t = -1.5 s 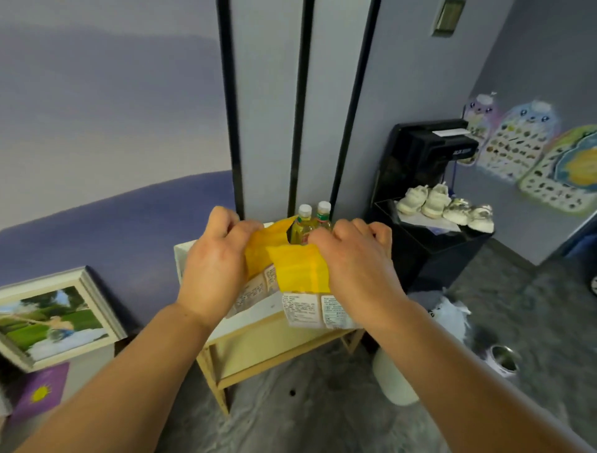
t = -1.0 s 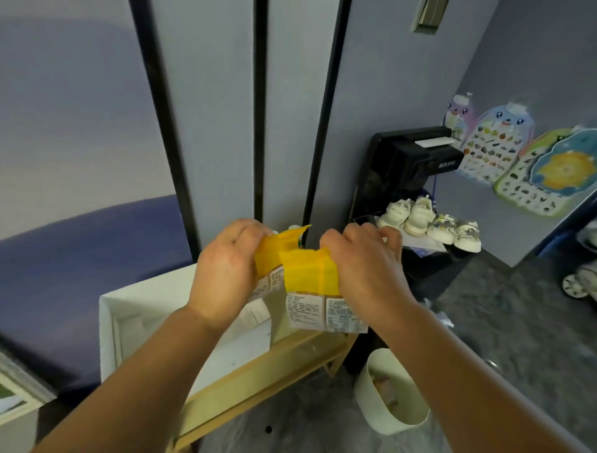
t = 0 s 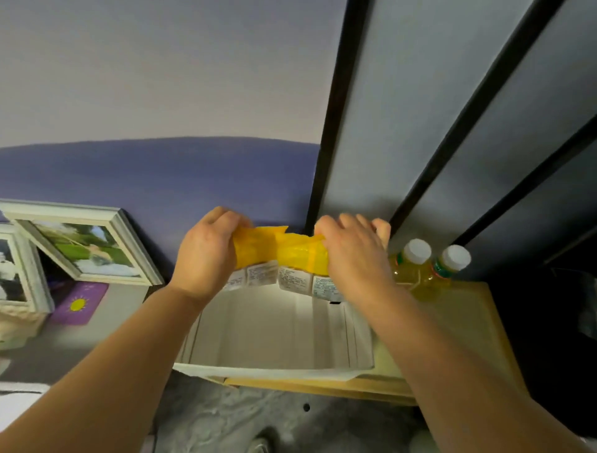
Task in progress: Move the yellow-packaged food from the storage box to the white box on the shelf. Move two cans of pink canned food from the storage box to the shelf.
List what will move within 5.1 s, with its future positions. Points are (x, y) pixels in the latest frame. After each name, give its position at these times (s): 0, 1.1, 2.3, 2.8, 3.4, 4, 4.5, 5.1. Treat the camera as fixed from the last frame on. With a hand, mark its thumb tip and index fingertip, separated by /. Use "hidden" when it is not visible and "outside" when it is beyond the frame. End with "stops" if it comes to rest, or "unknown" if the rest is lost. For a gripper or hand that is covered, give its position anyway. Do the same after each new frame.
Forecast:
left hand: (226, 230)/(243, 223) (241, 247)/(253, 231) (109, 389)/(90, 332) outside outside outside outside outside
right hand: (330, 235)/(317, 224) (308, 254)/(305, 229) (183, 354)/(194, 288) outside outside outside outside outside

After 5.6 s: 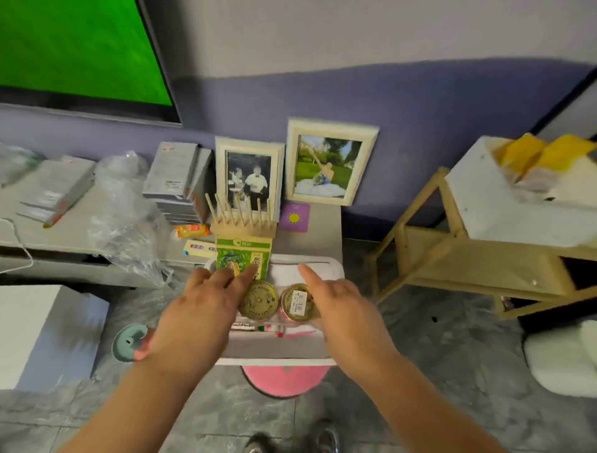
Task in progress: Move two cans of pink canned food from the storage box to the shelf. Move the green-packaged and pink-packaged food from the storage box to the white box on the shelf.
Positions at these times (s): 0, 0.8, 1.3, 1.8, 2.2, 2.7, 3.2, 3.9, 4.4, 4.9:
pack of pink cans: (279, 303) outside outside outside outside outside outside outside stops
left hand: (210, 334)/(242, 273) outside outside outside outside outside outside outside outside (457, 327)/(394, 307)
right hand: (321, 314)/(298, 255) outside outside outside outside outside outside outside outside (472, 262)/(457, 227)

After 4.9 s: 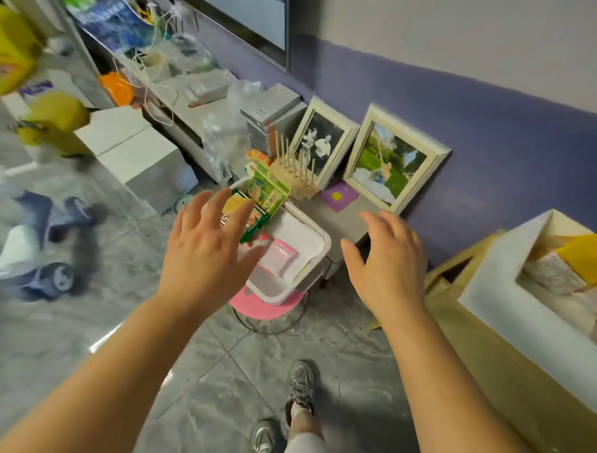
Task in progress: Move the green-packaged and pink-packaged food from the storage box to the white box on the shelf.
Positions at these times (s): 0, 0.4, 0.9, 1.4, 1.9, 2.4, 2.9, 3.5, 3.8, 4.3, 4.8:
dark green cracker packet: (239, 215) (239, 215) (239, 215) (239, 215) (239, 215) (243, 217) (241, 217) (244, 159) (261, 115) (455, 181) outside
small pale pink packet: (278, 257) (278, 257) (278, 257) (278, 257) (278, 257) (278, 257) (276, 250) (282, 181) (320, 152) (595, 252) outside
left hand: (266, 243)/(246, 207) (224, 212)/(216, 184) (205, 212)/(219, 178) (233, 224)/(253, 193) (238, 233)/(259, 200) (238, 230)/(260, 202) (238, 231)/(260, 200) (223, 189)/(266, 138) (261, 155)/(292, 64) (430, 241)/(591, 114) outside
right hand: (346, 238)/(364, 210) (290, 209)/(303, 189) (240, 201)/(260, 181) (256, 217)/(277, 198) (259, 256)/(283, 238) (258, 259)/(281, 236) (263, 251)/(283, 227) (260, 185)/(290, 147) (289, 160)/(329, 104) (510, 264)/outside outside

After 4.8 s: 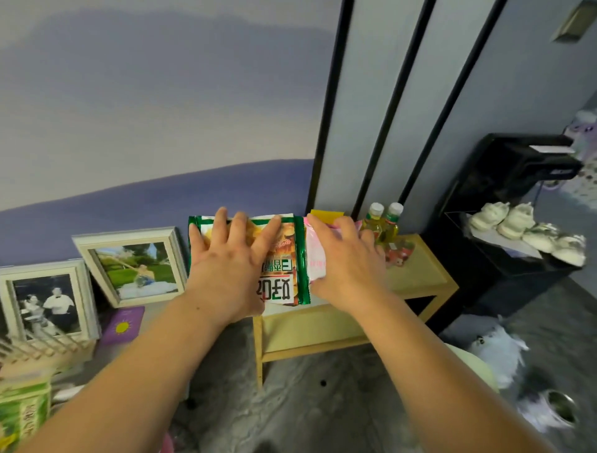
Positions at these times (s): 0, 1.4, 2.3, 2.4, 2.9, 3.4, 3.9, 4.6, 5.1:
dark green cracker packet: (252, 261) (297, 264) (291, 270) stops
small pale pink packet: (324, 250) (327, 258) (328, 267) stops
left hand: (270, 294)/(277, 206) (306, 279)/(300, 242) (298, 284)/(299, 250) (298, 284)/(299, 251) (311, 277)/(302, 244) (298, 254)/(279, 230) (159, 351)/(135, 326) outside outside
right hand: (311, 277)/(309, 207) (319, 269)/(313, 241) (323, 278)/(315, 246) (323, 278)/(314, 247) (324, 273)/(316, 245) (305, 259)/(298, 233) (180, 344)/(177, 299) outside outside

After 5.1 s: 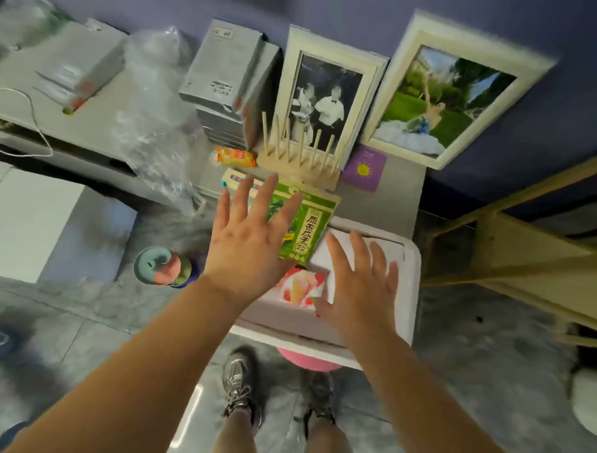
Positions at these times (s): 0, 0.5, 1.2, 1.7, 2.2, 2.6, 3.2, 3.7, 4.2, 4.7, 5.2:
green sunflower seed bag: (297, 220) (297, 220) (299, 224) (299, 230) (318, 199) (483, 135) hidden hidden outside outside outside
pink wafer biscuit packet: (291, 286) (291, 286) (283, 281) (319, 275) (371, 261) outside hidden hidden outside outside outside
left hand: (305, 251)/(303, 179) (305, 248)/(318, 195) (303, 247)/(321, 194) (290, 223)/(303, 210) (302, 196)/(319, 183) (471, 120)/(533, 66) unknown
right hand: (307, 285)/(330, 223) (292, 296)/(308, 247) (298, 318)/(322, 264) (333, 313)/(353, 250) (376, 309)/(417, 233) outside unknown

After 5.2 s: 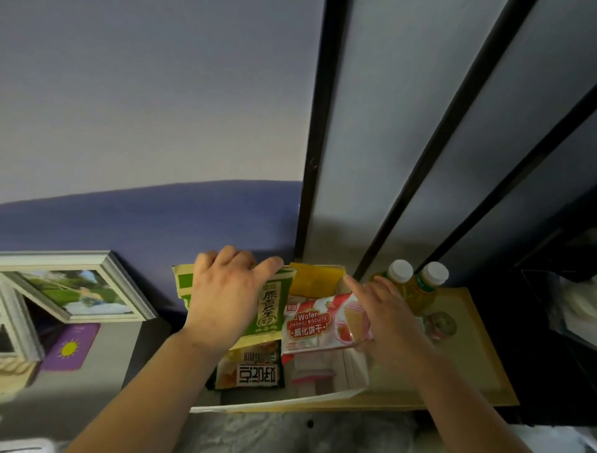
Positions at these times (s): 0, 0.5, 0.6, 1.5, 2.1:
green sunflower seed bag: (238, 304) (254, 329) (251, 329) (240, 335) (240, 329)
pink wafer biscuit packet: (326, 323) (333, 337) (331, 339) (316, 338) (313, 335)
left hand: (240, 300)/(266, 266) (273, 297)/(296, 270) (275, 298)/(298, 269) (232, 309)/(250, 284) (274, 365)/(268, 296)
right hand: (340, 334)/(343, 266) (349, 345)/(345, 277) (348, 346)/(343, 280) (331, 344)/(326, 289) (316, 390)/(319, 325)

